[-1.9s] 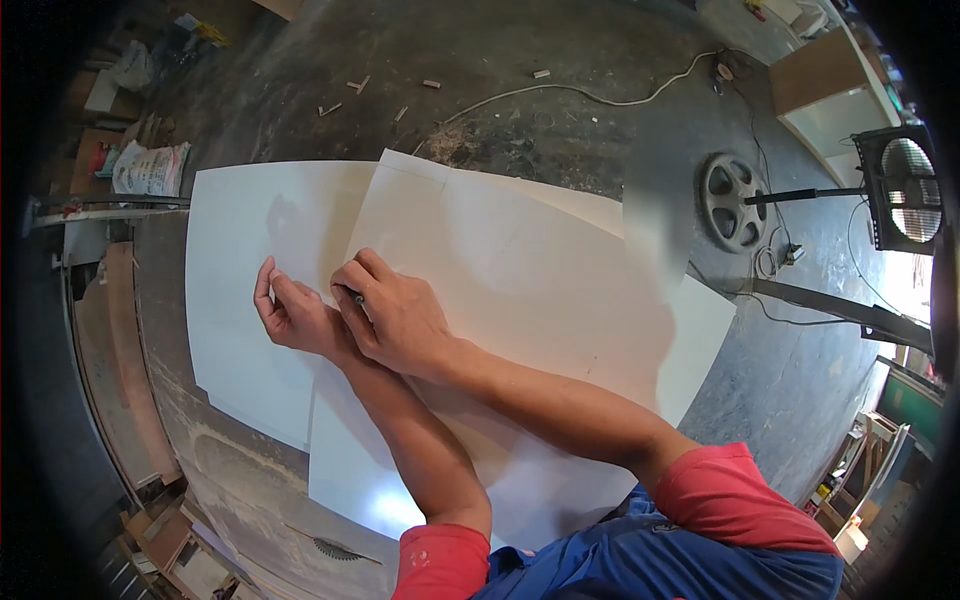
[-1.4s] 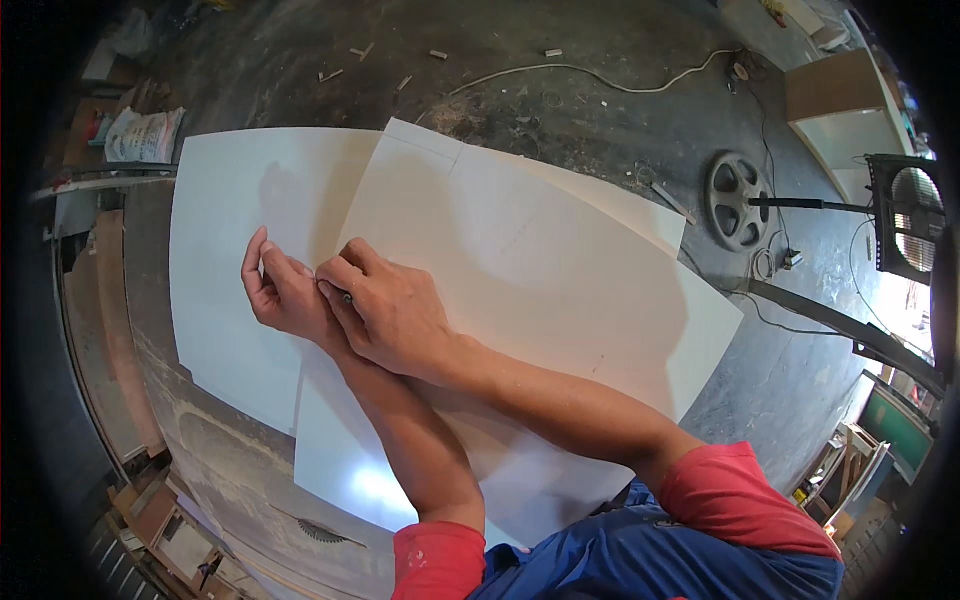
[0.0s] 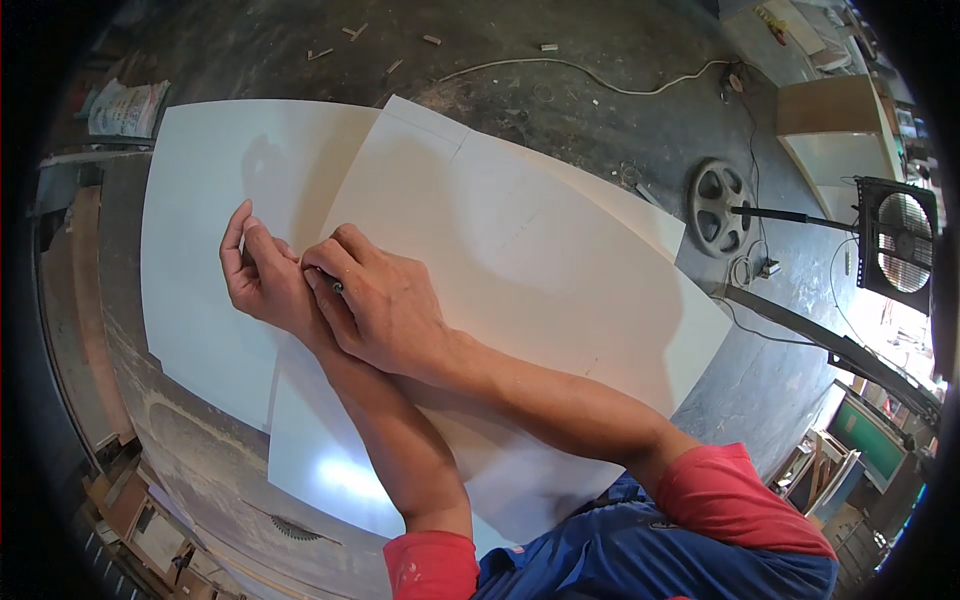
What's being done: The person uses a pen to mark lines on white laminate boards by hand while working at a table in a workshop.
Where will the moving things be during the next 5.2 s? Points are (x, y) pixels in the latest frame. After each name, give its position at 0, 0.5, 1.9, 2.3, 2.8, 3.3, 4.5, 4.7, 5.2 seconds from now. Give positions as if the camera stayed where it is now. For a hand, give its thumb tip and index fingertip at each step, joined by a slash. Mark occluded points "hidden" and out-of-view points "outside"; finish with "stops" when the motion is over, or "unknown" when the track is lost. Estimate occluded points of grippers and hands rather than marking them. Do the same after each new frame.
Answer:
black pen: (331, 280) (331, 284) (333, 278) (337, 268) (345, 255) (616, 205) (591, 201) (614, 195) (601, 194)
left hand: (249, 218)/(251, 201) (253, 218)/(253, 202) (250, 213)/(251, 198) (255, 208)/(255, 192) (257, 204)/(259, 187) (265, 201)/(269, 183) (270, 195)/(276, 181) stops
right hand: (319, 277)/(319, 261) (320, 279)/(320, 263) (323, 279)/(321, 261) (325, 273)/(324, 257) (329, 263)/(325, 247) (595, 193)/(592, 192) (574, 199)/(572, 202) (597, 188)/(588, 186) (586, 184)/(586, 185)

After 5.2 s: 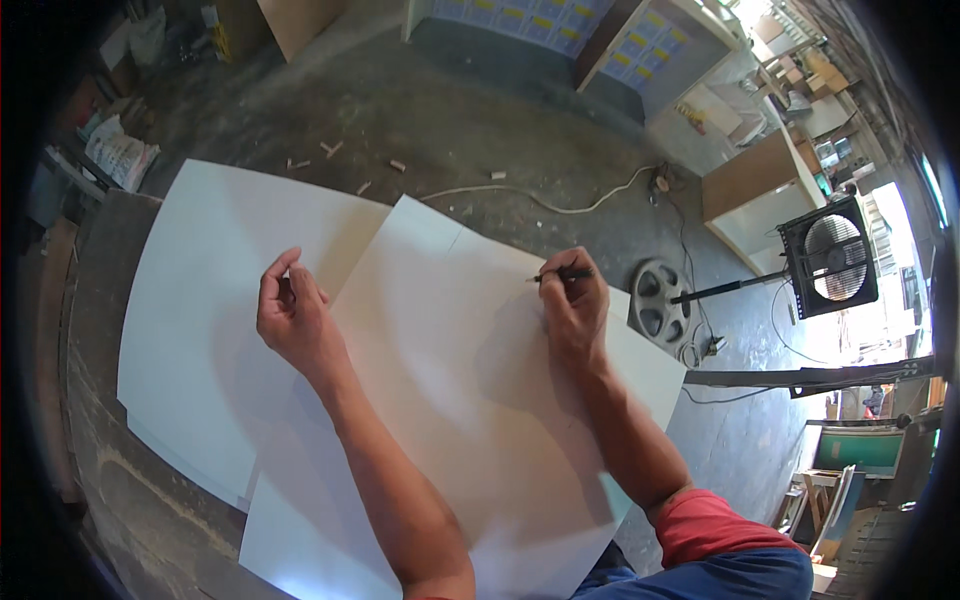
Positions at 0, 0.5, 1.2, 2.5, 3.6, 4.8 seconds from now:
right hand: (549, 269)/(549, 269) (541, 279)/(542, 279) (563, 262)/(553, 267) (585, 261)/(560, 285) (552, 287)/(548, 286) (548, 267)/(538, 262)

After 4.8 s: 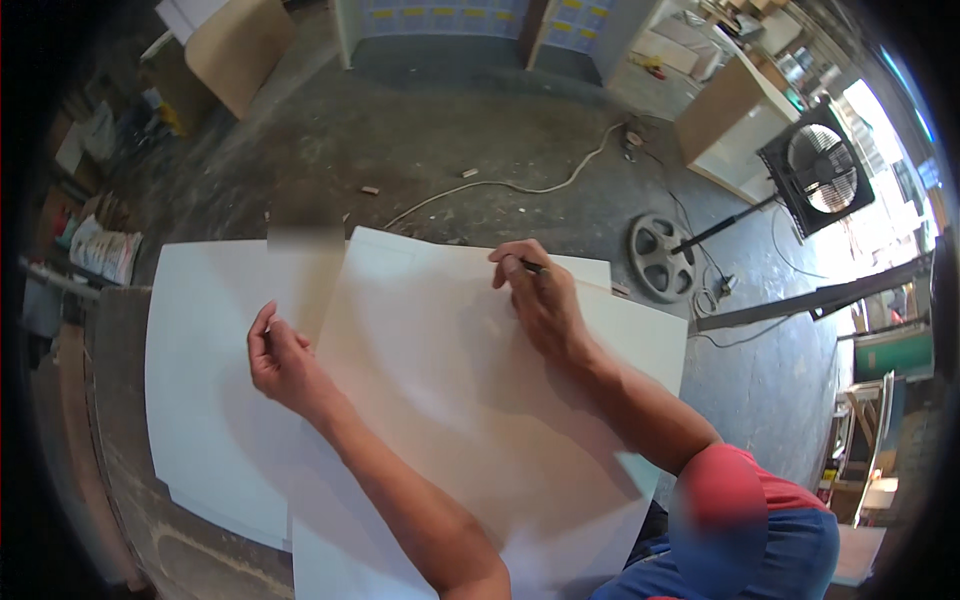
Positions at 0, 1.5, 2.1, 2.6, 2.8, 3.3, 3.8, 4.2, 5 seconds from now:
black pen: (526, 264) hidden (357, 311) (348, 328) (347, 329) (343, 335) stops
right hand: (510, 259)/(501, 256) (482, 219)/(472, 214) (340, 302)/(336, 294) (333, 323)/(327, 314) (333, 324)/(327, 315) (327, 323)/(325, 316) stops

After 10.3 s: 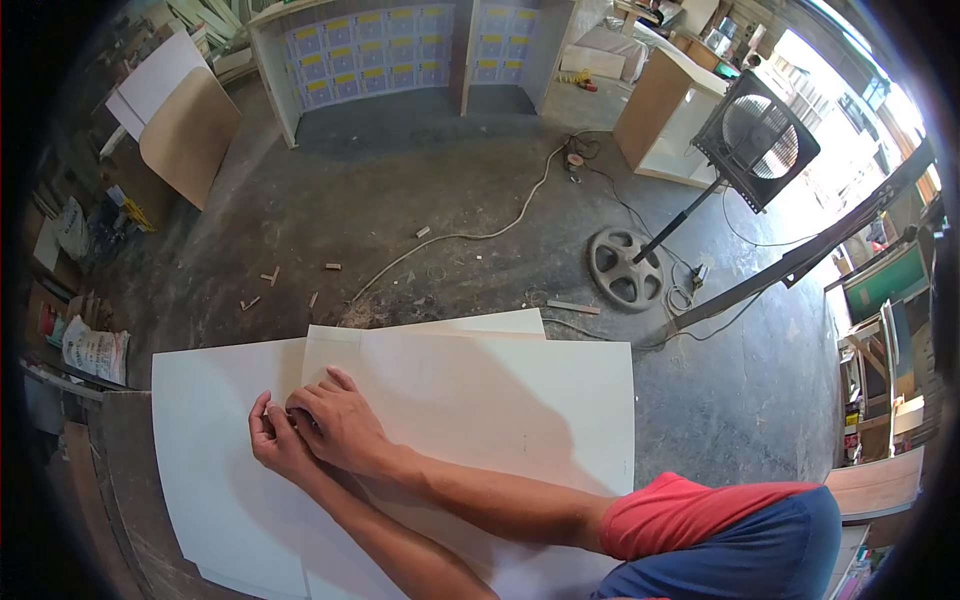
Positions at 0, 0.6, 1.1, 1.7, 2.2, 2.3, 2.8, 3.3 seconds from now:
black pen: (310, 420) (312, 421) (311, 420) (316, 415) (311, 405) (311, 398) hidden hidden
left hand: (266, 399)/(265, 387) (266, 399)/(265, 388) (268, 400)/(266, 388) (274, 397)/(271, 386) (269, 396)/(262, 386) (272, 400)/(250, 391) (373, 550)/(331, 548) (377, 545)/(337, 542)
right hand: (301, 413)/(300, 407) (300, 411)/(302, 408) (301, 412)/(300, 405) (302, 410)/(298, 404) (298, 401)/(294, 395) (298, 393)/(293, 388) (557, 490)/(547, 486) (688, 491)/(687, 490)

